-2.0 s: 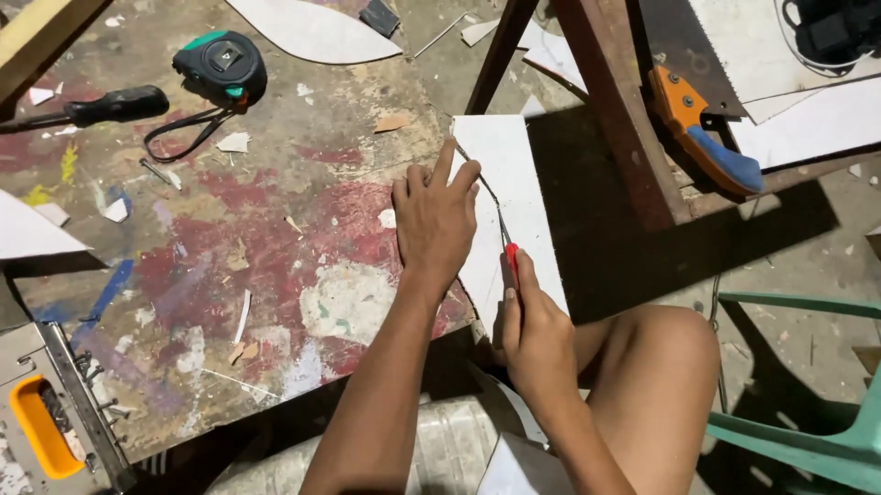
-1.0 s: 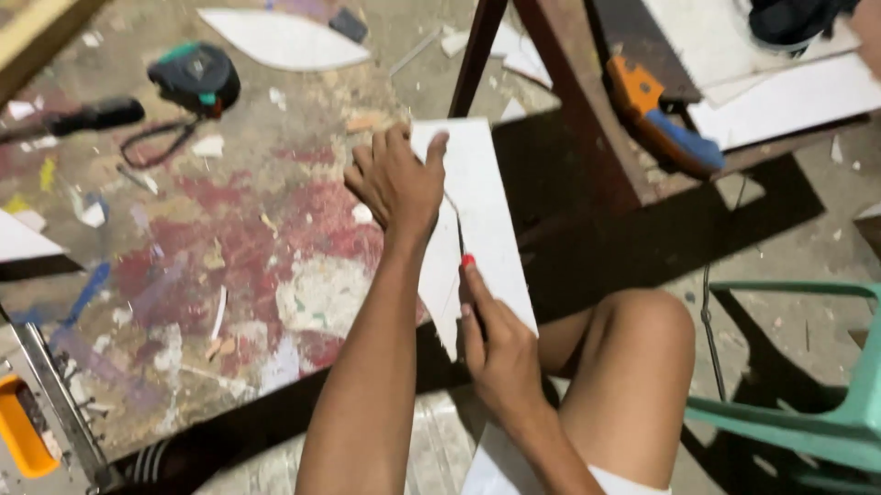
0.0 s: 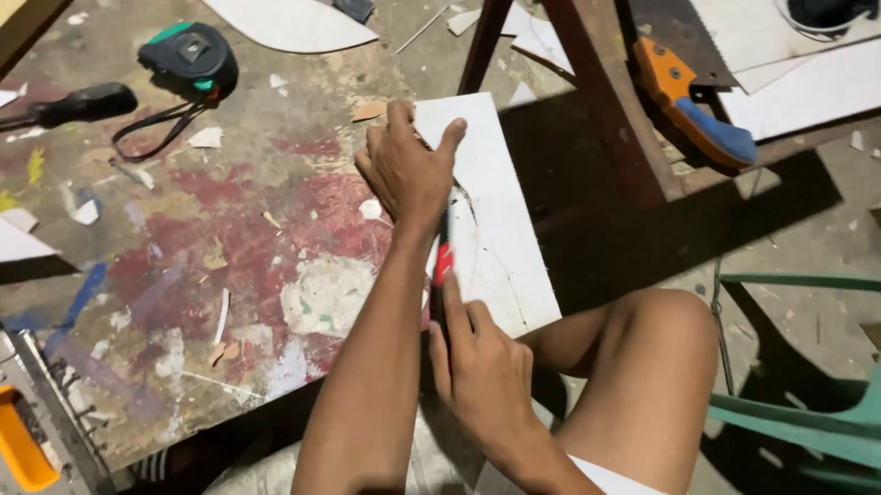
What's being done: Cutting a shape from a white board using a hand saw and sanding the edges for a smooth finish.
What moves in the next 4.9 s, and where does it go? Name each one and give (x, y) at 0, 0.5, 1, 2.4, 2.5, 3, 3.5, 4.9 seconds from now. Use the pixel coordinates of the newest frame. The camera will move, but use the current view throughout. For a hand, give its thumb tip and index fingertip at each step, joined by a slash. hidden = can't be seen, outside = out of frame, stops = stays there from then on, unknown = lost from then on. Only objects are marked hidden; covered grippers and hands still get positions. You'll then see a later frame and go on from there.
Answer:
red-handled narrow hand saw: (445, 256) (464, 268) hidden (537, 249) (535, 250) (496, 245) (489, 257) (496, 242)
left hand: (461, 123)/(420, 122) (449, 113)/(413, 120) (453, 114)/(412, 118) (443, 115)/(410, 122) (443, 115)/(409, 122) (441, 114)/(408, 123) (441, 106)/(414, 107) (432, 107)/(405, 110)
right hand: (440, 326)/(456, 268) (478, 345)/(479, 293) unknown

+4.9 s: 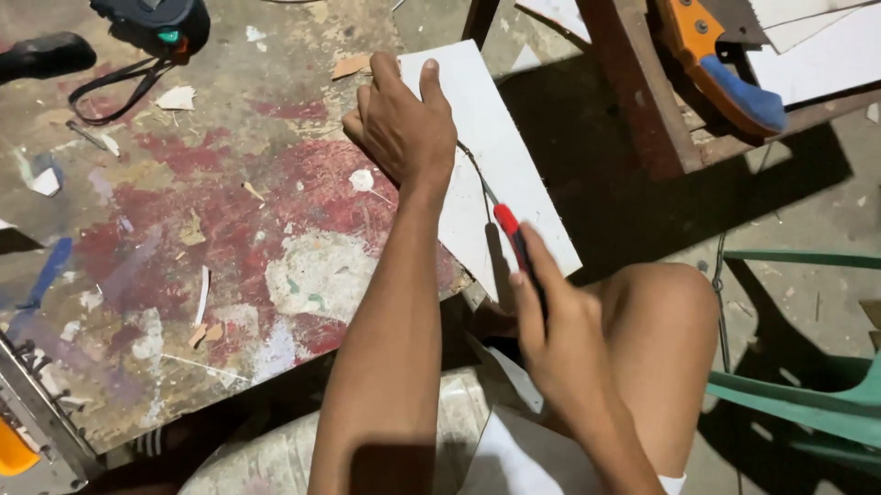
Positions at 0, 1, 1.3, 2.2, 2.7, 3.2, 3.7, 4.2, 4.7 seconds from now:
red-handled narrow hand saw: (504, 214) (502, 223) (508, 221) (600, 348) (629, 356) (665, 295) (515, 202) (510, 232) (519, 247)
right hand: (521, 273)/(523, 219) (517, 314)/(521, 290) (551, 297)/(549, 237) (642, 421)/(631, 364) (697, 445)/(652, 374) (763, 364)/(692, 289) (562, 227)/(534, 239) (519, 308)/(522, 237) (549, 295)/(527, 264)

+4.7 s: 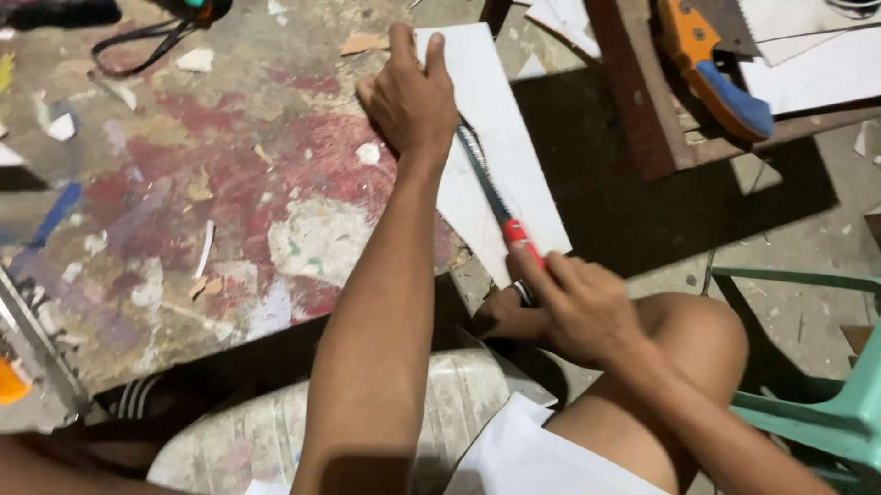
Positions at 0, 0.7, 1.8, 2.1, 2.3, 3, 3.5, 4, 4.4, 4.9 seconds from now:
red-handled narrow hand saw: (512, 228) (546, 256) (595, 331) (603, 343) (605, 354) (598, 315) (611, 243) (522, 227) (505, 251) (511, 263)
right hand: (538, 277)/(519, 244) (583, 351)/(570, 292) unknown

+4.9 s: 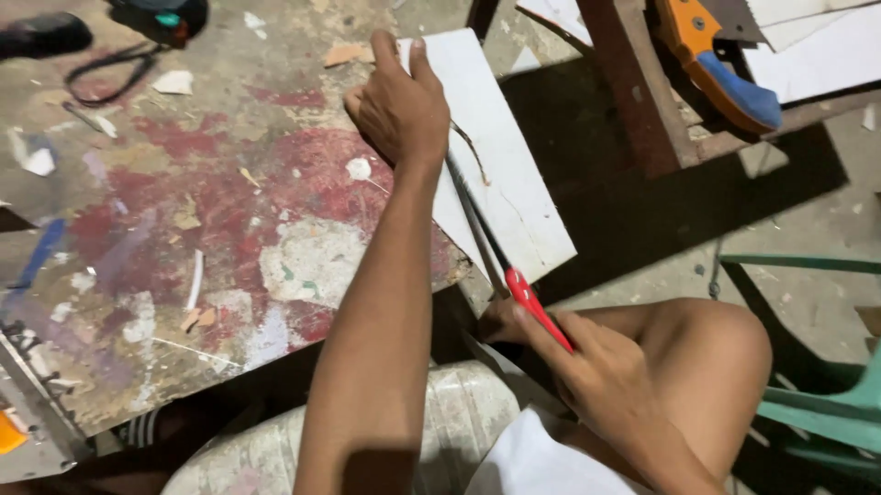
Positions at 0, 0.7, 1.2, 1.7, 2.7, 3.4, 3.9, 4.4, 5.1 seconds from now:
white board with a curved cut: (479, 162) (481, 163) (482, 164) (482, 160) (483, 153) (479, 154) (476, 149) stops
red-handled narrow hand saw: (513, 276) (623, 363) (623, 354) (614, 239) (491, 222) (510, 231) (623, 343) (591, 293) (535, 207)
left hand: (418, 42)/(402, 49) (421, 42)/(406, 56) (423, 42)/(406, 54) (422, 40)/(407, 56) (429, 36)/(415, 33) (426, 36)/(415, 54) (401, 30)/(394, 54) (402, 30)/(394, 54) (397, 36)/(382, 26)
right hand: (570, 337)/(524, 309) (667, 471)/(667, 399) (674, 461)/(677, 386) (583, 258)/(545, 165) (517, 275)/(491, 249) (549, 303)/(518, 274) (676, 455)/(673, 382) unknown

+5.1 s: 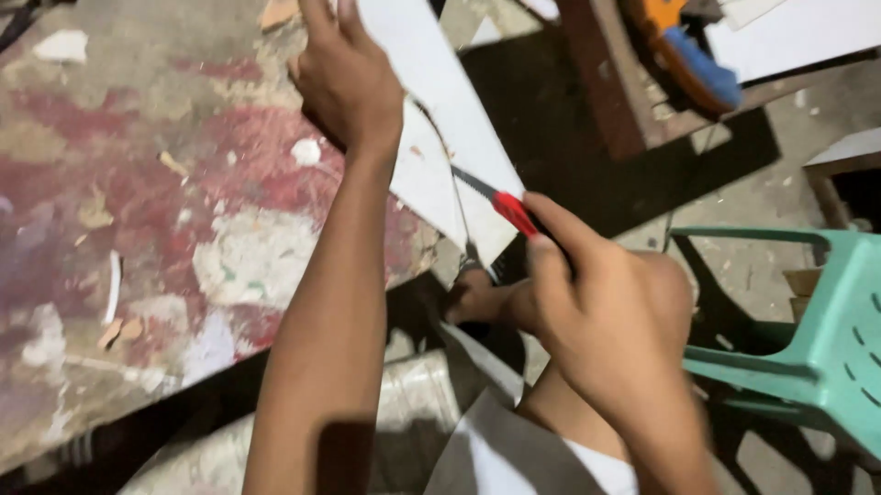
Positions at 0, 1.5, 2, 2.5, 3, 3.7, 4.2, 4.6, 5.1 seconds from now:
red-handled narrow hand saw: (504, 202) (478, 207) (483, 230) (464, 232) (471, 236) (482, 248) (602, 322) (610, 338) (613, 334)
left hand: (340, 1)/outside (416, 103)/(324, 63) (436, 65)/outside (415, 66)/outside (419, 69)/outside (416, 67)/outside (405, 62)/outside (400, 66)/(366, 26) (401, 79)/(359, 34)
right hand: (551, 248)/(529, 206) (514, 268)/(509, 213) (492, 296)/(486, 307) (467, 296)/(481, 290) (486, 316)/(504, 279) (487, 335)/(493, 311) (636, 415)/(653, 343) (668, 435)/(653, 358) (693, 437)/(671, 346)

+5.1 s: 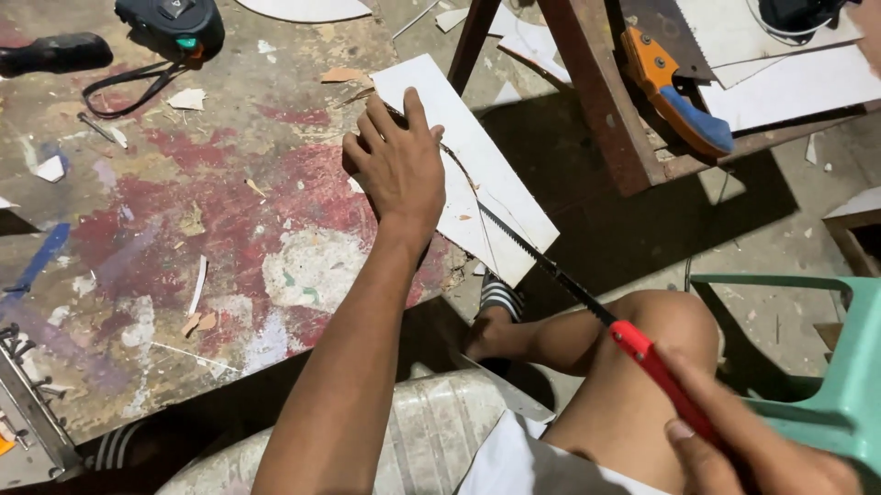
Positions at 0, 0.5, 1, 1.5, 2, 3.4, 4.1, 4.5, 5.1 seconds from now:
red-handled narrow hand saw: (618, 329) (578, 234) (486, 223) (482, 229) (495, 273) (597, 383) (549, 238) (482, 217) (485, 225)
left hand: (438, 125)/(408, 90) (434, 123)/(405, 91) (460, 127)/(399, 88) (452, 122)/(407, 77) (444, 127)/(405, 88) (430, 121)/(387, 103) (465, 132)/(383, 103) (463, 132)/(377, 100) (449, 146)/(392, 113)
right hand: (692, 419)/(668, 337) (632, 291)/(607, 234) (497, 276)/(502, 225) (477, 331)/(487, 248) (546, 328)/(503, 298) (637, 494)/(635, 425) (597, 304)/(586, 241) (504, 268)/(498, 221) (481, 254)/(497, 255)

